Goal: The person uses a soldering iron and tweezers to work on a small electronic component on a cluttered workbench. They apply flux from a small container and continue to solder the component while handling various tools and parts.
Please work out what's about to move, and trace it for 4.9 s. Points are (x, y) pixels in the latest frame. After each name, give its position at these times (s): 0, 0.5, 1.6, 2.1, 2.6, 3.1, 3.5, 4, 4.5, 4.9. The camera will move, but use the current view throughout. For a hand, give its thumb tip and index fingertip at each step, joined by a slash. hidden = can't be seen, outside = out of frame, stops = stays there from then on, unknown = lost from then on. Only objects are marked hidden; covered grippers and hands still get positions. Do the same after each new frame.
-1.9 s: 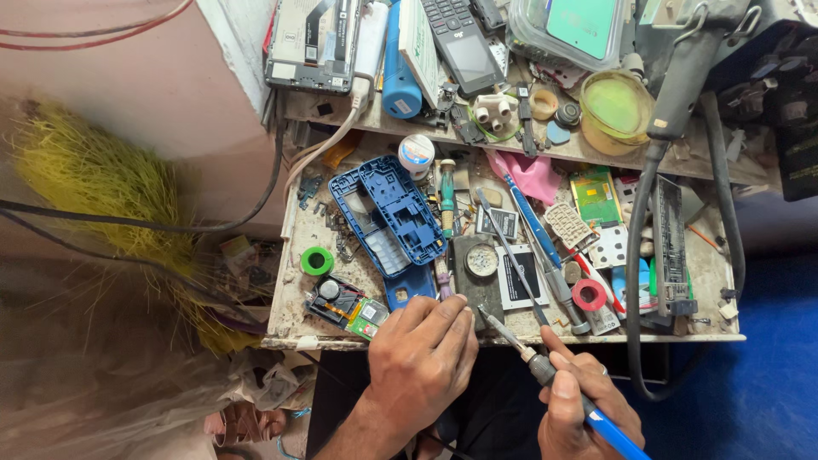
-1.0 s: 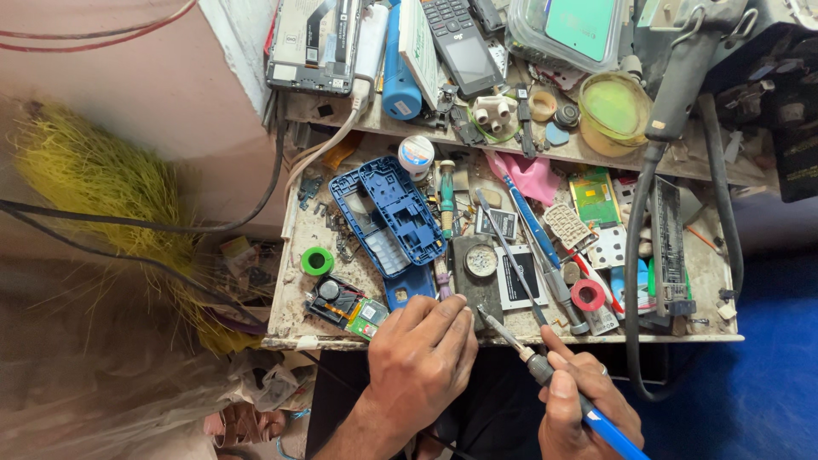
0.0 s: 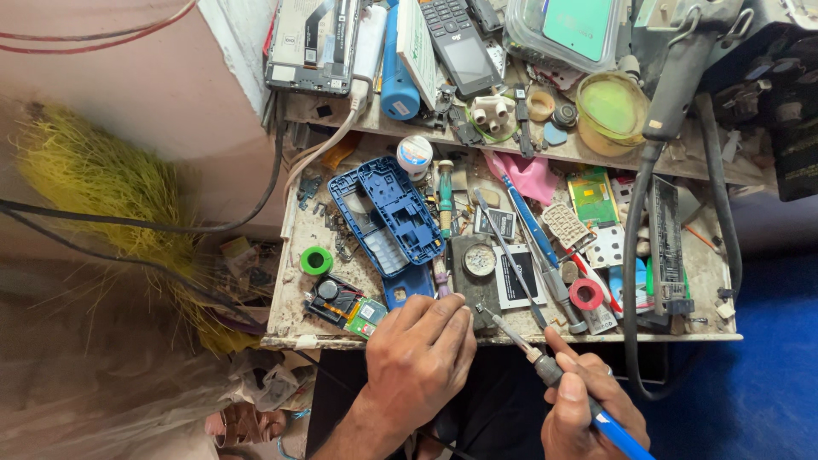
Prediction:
blue-handled soldering iron: (570, 390) (577, 372) (538, 314) (513, 314) (514, 315) (547, 355) (552, 367) (560, 377) (552, 364) (580, 355)
left hand: (470, 320)/(466, 307) (471, 316)/(470, 304) (462, 313)/(463, 298) (453, 312)/(453, 299) (449, 320)/(448, 308) (486, 355)/(481, 346) (481, 371)/(477, 364) (486, 383)/(480, 373) (504, 403)/(485, 365) (483, 356)/(478, 353)
right hand: (571, 379)/(561, 366) (551, 374)/(579, 341) (494, 321)/(524, 293) (478, 316)/(498, 291) (487, 312)/(503, 296) (499, 364)/(539, 336) (505, 379)/(539, 349) (510, 394)/(543, 364) (514, 378)/(539, 345) (542, 370)/(567, 340)

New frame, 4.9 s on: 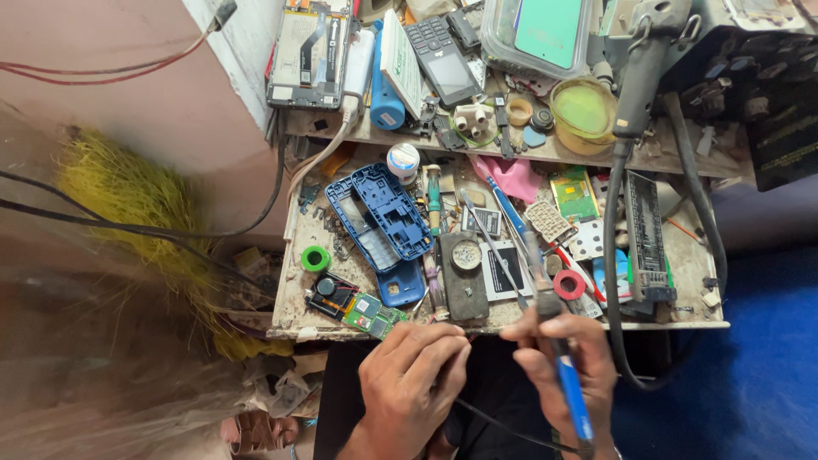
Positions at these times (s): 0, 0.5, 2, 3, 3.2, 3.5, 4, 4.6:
blue-handled soldering iron: (559, 342) (587, 387) (617, 384) (611, 382) (603, 381) (602, 380) (602, 379) (581, 364)
left hand: (465, 343)/(459, 340) (461, 313)/(459, 300) (461, 309)/(460, 298) (458, 309)/(457, 298) stops
right hand: (524, 358)/(547, 329) (585, 388)/(589, 360) (603, 365)/(598, 366) (595, 366)/(589, 367) (588, 365)/(582, 369) (586, 364)/(581, 368) (587, 365)/(582, 366) (566, 348)/(562, 343)

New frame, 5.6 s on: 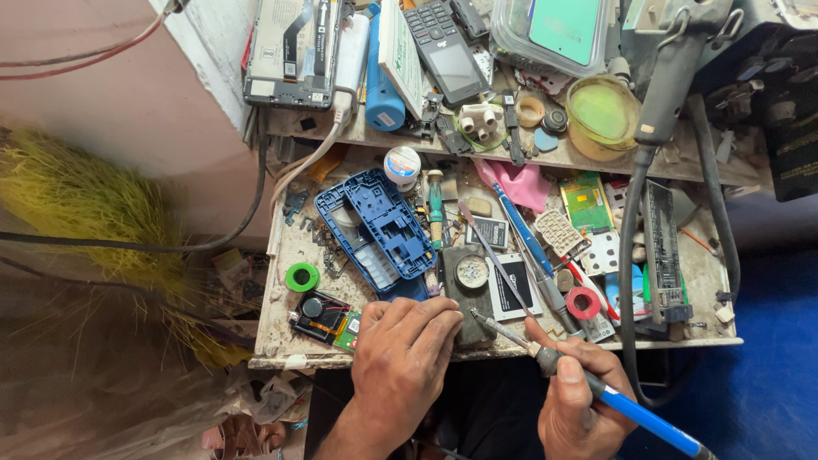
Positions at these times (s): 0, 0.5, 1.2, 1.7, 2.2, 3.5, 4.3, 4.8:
blue-handled soldering iron: (588, 381) (586, 380) (585, 381) (585, 381) (584, 381) (609, 418) (551, 387) (563, 380)
left hand: (458, 324)/(459, 310) (458, 326)/(458, 311) (457, 328)/(458, 312) (457, 328)/(458, 314) (457, 327)/(458, 314) (486, 384)/(478, 376) (490, 426)/(477, 400) (486, 403)/(476, 394)
right hand: (567, 362)/(566, 354) (566, 364)/(568, 355) (563, 362)/(561, 356) (564, 362)/(564, 356) (565, 362)/(561, 357) (597, 434)/(615, 394) (511, 405)/(530, 369) (515, 394)/(544, 359)

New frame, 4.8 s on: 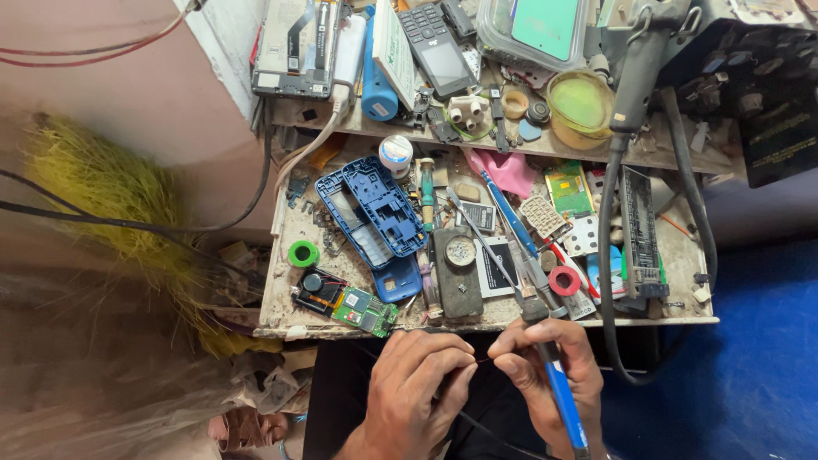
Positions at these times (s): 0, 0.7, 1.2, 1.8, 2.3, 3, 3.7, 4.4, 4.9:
blue-handled soldering iron: (547, 350) (600, 358) (603, 379) (617, 379) (607, 374) (611, 375) (568, 361) stops
left hand: (474, 368)/(464, 358) (463, 339)/(457, 333) (452, 305)/(452, 292) (455, 305)/(454, 291) (453, 305)/(450, 291) stops
right hand: (503, 365)/(529, 331) (580, 373)/(592, 324) (586, 374)/(586, 354) (603, 358)/(591, 369) (589, 357)/(579, 363) (595, 355)/(583, 368) (553, 346)/(547, 335) (551, 346)/(545, 341) (550, 346)/(546, 343)

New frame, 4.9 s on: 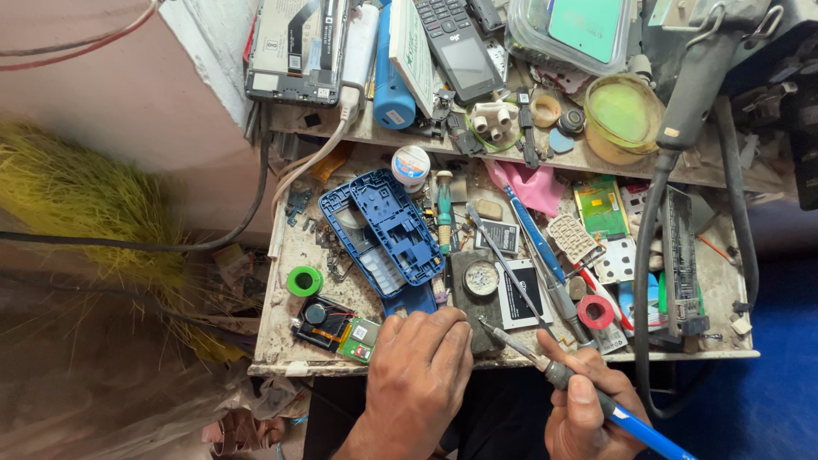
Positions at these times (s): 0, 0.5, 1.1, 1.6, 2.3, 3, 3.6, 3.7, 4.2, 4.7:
blue-handled soldering iron: (594, 397) (592, 396) (591, 396) (594, 398) (593, 397) (625, 412) (634, 431) (635, 427) (643, 405) (542, 430)
left hand: (469, 336)/(465, 323) (469, 337)/(467, 323) (469, 337)/(467, 323) (469, 339)/(467, 325) (468, 339)/(466, 325) (477, 351)/(476, 335) (498, 364)/(499, 349) (501, 364)/(501, 350) (501, 374)/(497, 364) outside
right hand: (576, 381)/(570, 375) (575, 380)/(569, 375) (575, 380)/(569, 375) (579, 380)/(570, 376) (576, 381)/(567, 376) (621, 401)/(605, 391) (629, 427)/(620, 404) (629, 415)/(616, 394) (645, 395)/(617, 373) (555, 437)/(556, 414)

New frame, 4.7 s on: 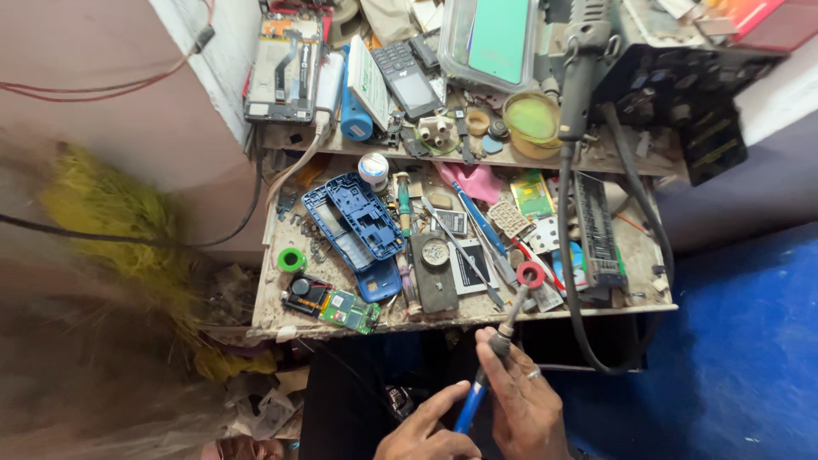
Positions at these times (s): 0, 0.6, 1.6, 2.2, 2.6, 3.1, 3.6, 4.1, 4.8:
blue-handled soldering iron: (486, 373) (455, 430) (442, 398) (439, 394) (437, 398) (436, 399) (436, 403) (438, 420) (509, 370)
flat metal blade tool: (539, 263) (550, 266) (527, 334) (519, 316) (510, 336) (508, 335) (527, 302) (518, 226) (518, 226)
left hand: (470, 450)/(464, 451) outside (415, 446)/(423, 446) (405, 439)/(412, 440) (403, 436)/(410, 437) (405, 433)/(408, 434) (405, 437)/(411, 441) (381, 432)/(377, 443) (429, 434)/(425, 432)
right hand: (494, 374)/(486, 344) (535, 293)/(537, 277) (533, 341)/(535, 324) (519, 332)/(523, 325) (520, 332)/(527, 328) (520, 335)/(528, 330) (537, 314)/(544, 308) (529, 315)/(536, 305) (477, 366)/(495, 357)

